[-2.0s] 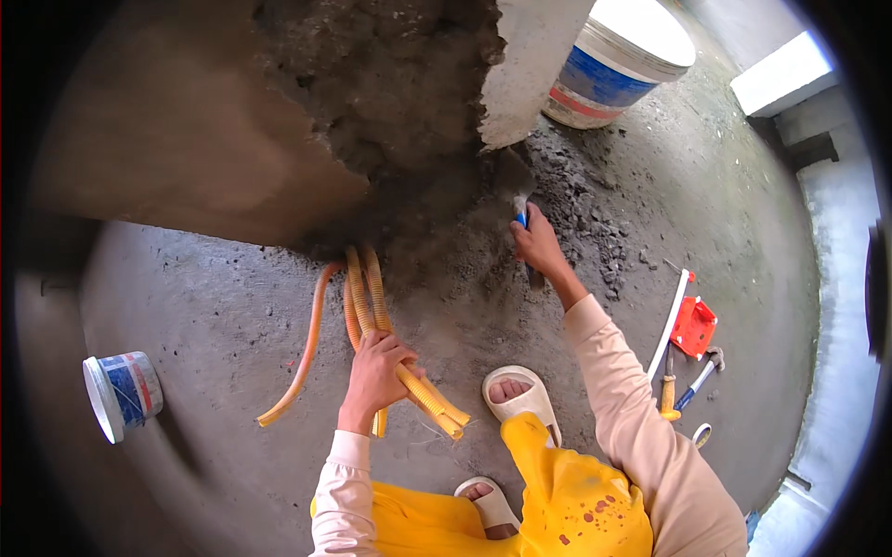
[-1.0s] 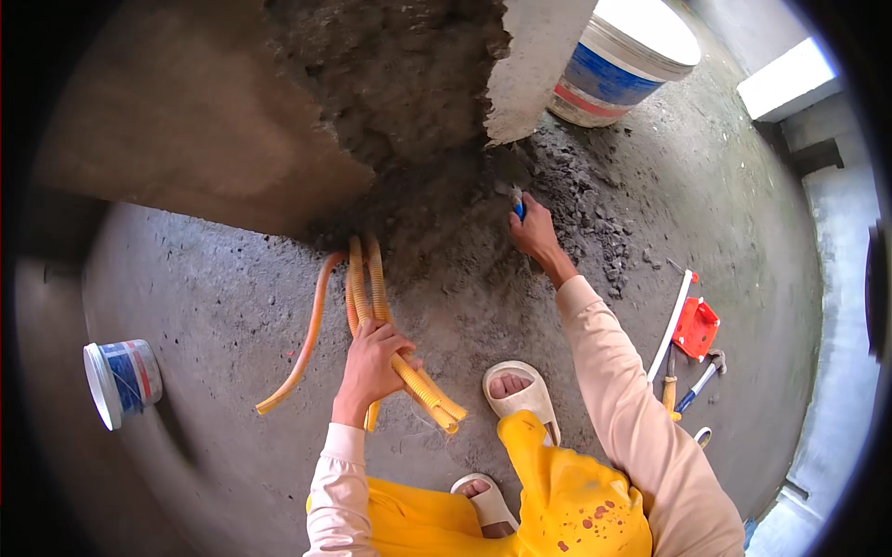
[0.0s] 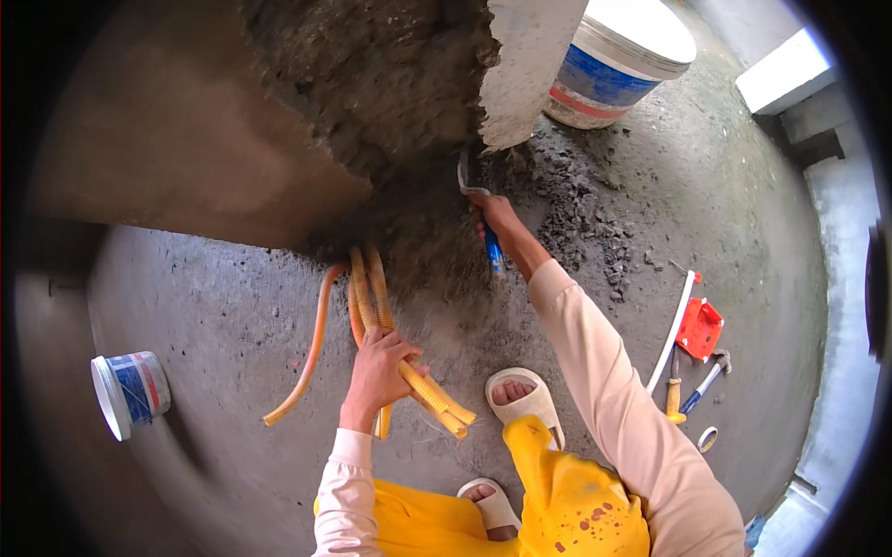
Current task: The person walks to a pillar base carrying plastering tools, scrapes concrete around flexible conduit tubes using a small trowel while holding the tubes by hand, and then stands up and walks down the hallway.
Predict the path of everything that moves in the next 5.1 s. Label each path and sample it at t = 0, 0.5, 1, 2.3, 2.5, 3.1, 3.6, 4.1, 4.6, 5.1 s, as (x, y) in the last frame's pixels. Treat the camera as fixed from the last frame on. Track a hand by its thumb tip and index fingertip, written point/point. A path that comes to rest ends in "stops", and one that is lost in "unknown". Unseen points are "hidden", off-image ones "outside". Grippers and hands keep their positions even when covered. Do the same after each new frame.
small trowel with blue handle: (474, 194) (447, 213) (335, 239) (454, 221) (429, 240) (430, 216) (490, 213) (551, 218) (485, 200) (503, 217)
left hand: (425, 372)/(417, 355) (418, 377)/(410, 360) (427, 375)/(424, 366) (424, 379)/(417, 372) (428, 377)/(421, 369) (426, 378)/(419, 369) (424, 380)/(416, 370) (415, 381)/(407, 369) stops
right hand: (472, 195)/(473, 208) (444, 222)/(444, 224) (343, 238)/(356, 234) (447, 229)/(453, 231) (436, 249)/(440, 247) (439, 215)/(443, 213) (492, 218)/(488, 220) (541, 229)/(541, 226) (488, 212)/(492, 213) (492, 234)/(502, 217)

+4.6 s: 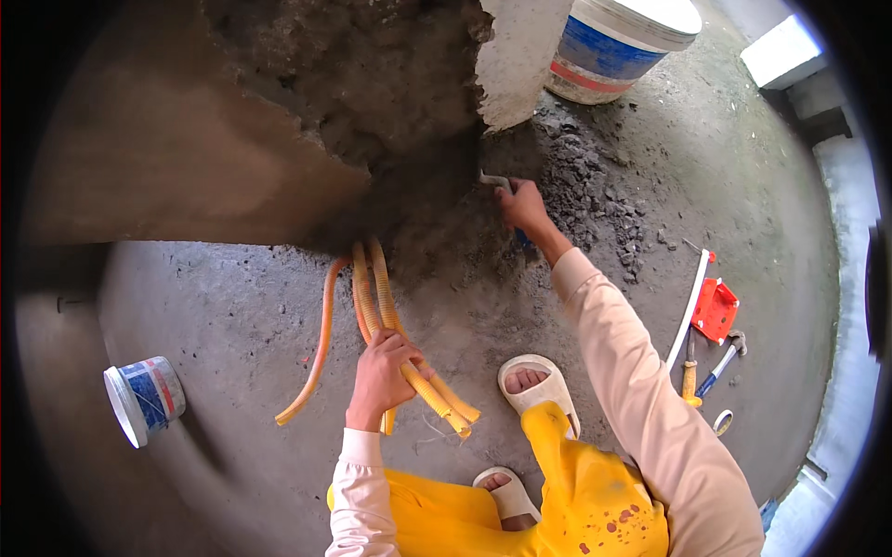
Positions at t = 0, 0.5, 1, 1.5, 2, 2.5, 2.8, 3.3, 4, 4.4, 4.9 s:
small trowel with blue handle: (495, 181) (514, 197) (509, 186) (496, 182) (490, 163) (500, 141) (498, 138) (499, 178) (519, 193) (486, 192) (449, 274)
bundle of yellow-orange flexible conduit tubes: (387, 336) (388, 332) (388, 333) (391, 331) (394, 334) (402, 335) (406, 331) (404, 334) (401, 330) (398, 332) (381, 341)
right hand: (499, 193)/(502, 194) (504, 216)/(514, 198) (507, 201)/(517, 190) (495, 204)/(500, 186) (515, 178)/(511, 157) (523, 155)/(522, 134) (508, 152)/(510, 135) (507, 193)/(515, 177) (505, 202)/(503, 209) (489, 201)/(492, 208) (462, 279)/(461, 270)

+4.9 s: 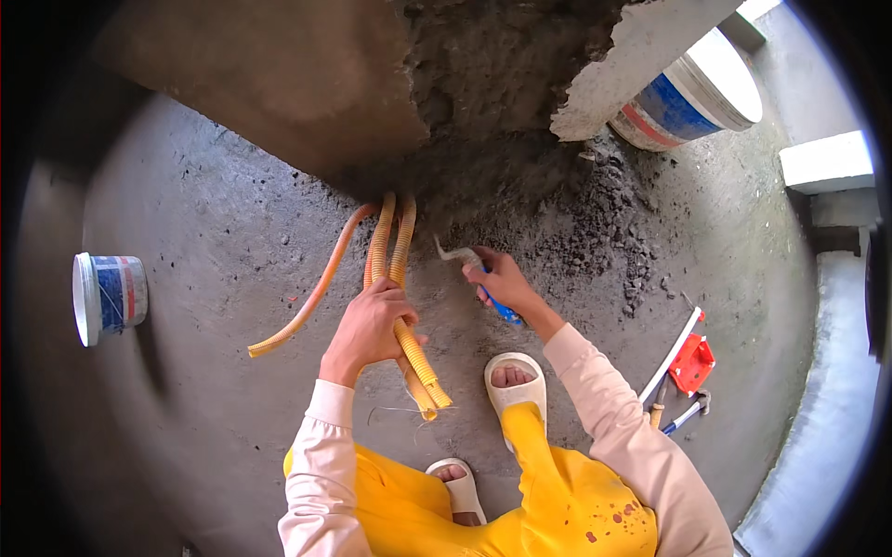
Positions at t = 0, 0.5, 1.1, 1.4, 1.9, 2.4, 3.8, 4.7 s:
small trowel with blue handle: (464, 255) (458, 232) (439, 238) (442, 250) (579, 257) (616, 268) (601, 316) (495, 182)
bundle of yellow-orange flexible conduit tubes: (386, 298) (384, 292) (366, 282) (368, 280) (364, 285) (369, 282) (370, 295) (366, 291)
left hand: (418, 344)/(410, 325) (415, 334)/(405, 314) (383, 316)/(391, 302) (375, 314)/(382, 298) (379, 315)/(389, 299) (377, 314)/(389, 296) (378, 316)/(393, 300) (379, 319)/(396, 304)
right hand: (477, 263)/(475, 256) (464, 245)/(466, 244) (445, 251)/(445, 255) (445, 261)/(445, 265) (581, 278)/(585, 265) (621, 281)/(621, 266) (616, 323)/(614, 304) (485, 199)/(486, 192)

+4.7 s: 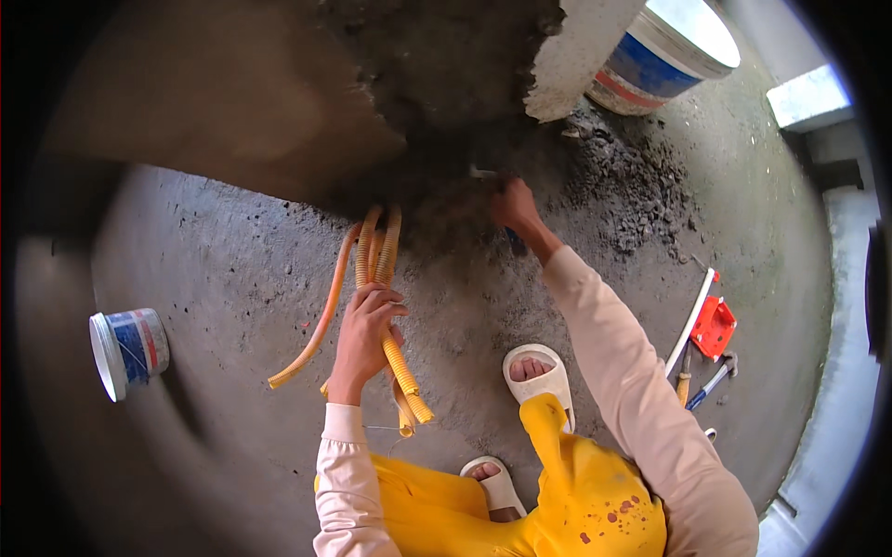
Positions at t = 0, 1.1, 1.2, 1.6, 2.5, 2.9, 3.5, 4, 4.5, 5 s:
small trowel with blue handle: (486, 174) (622, 190) (616, 193) (409, 177) (415, 175) (461, 195) (585, 176) (585, 203) (646, 217) (545, 242)
bundle of yellow-orange flexible conduit tubes: (374, 306) (400, 310) (407, 309) (439, 295) (415, 311) (407, 313) (391, 311) (394, 307) (415, 302) (409, 304)
left hand: (391, 331)/(404, 315) (416, 324)/(426, 309) (428, 327)/(436, 317) (464, 321)/(464, 315) (439, 332)/(441, 328) (435, 335)/(437, 329) (418, 335)/(420, 326) (421, 334)/(425, 319) (445, 330)/(447, 307) (430, 326)/(420, 309)
right hand: (479, 194)/(480, 186) (625, 197)/(624, 202) (618, 200)/(616, 201) (419, 179)/(412, 160) (423, 169)/(430, 164) (465, 204)/(469, 195) (574, 185)/(579, 178) (590, 213)/(591, 203) (648, 227)/(651, 212) (549, 256)/(547, 241)

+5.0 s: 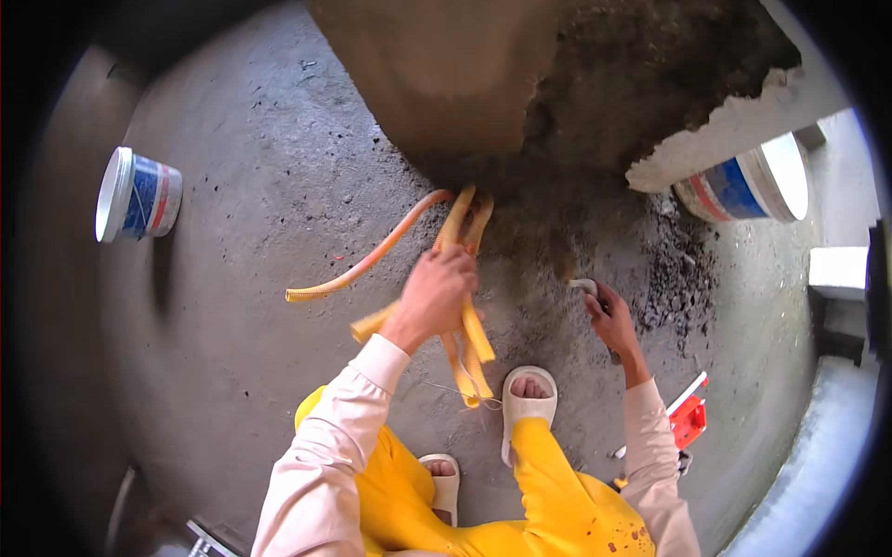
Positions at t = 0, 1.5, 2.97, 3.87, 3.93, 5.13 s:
small trowel with blue handle: (584, 285) (418, 277) (650, 310) hidden hidden hidden
bundle of yellow-orange flexible conduit tubes: (453, 285) (427, 251) (488, 287) (488, 287) (488, 287) hidden
left hand: (464, 314)/(463, 294) (425, 242)/(448, 207) (331, 381)/(316, 351) outside outside outside
right hand: (583, 299)/(585, 286) (420, 287)/(428, 277) (640, 325)/(647, 313) (698, 468)/(710, 454) (697, 480)/(710, 448) outside

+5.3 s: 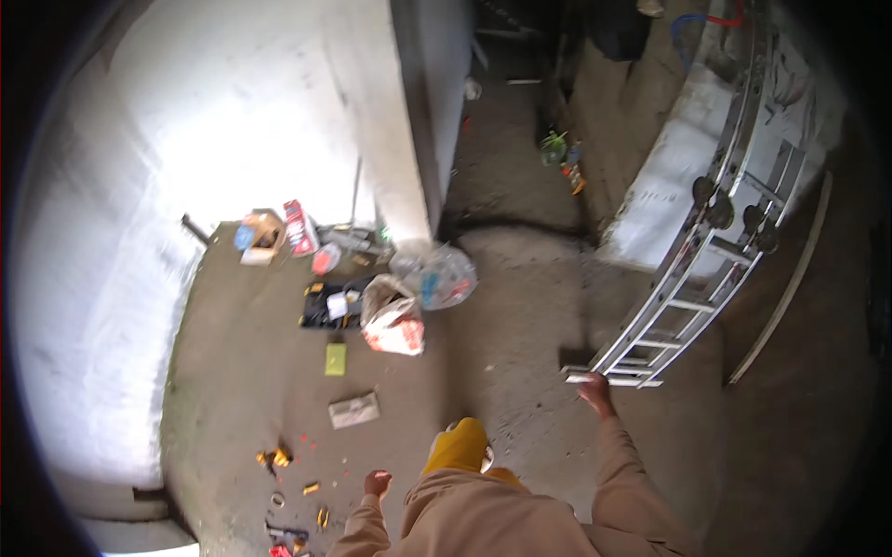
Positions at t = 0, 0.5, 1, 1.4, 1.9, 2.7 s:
left hand: (396, 470)/(394, 472) (469, 332)/(462, 333) (481, 248)/(474, 250) (501, 202)/(498, 205) (465, 93)/(462, 94) (478, 53)/(475, 54)
right hand: (588, 383)/(590, 381) (615, 332)/(616, 336) (590, 231)/(592, 235) (578, 124)/(577, 127) (569, 127)/(571, 130) (544, 68)/(545, 71)

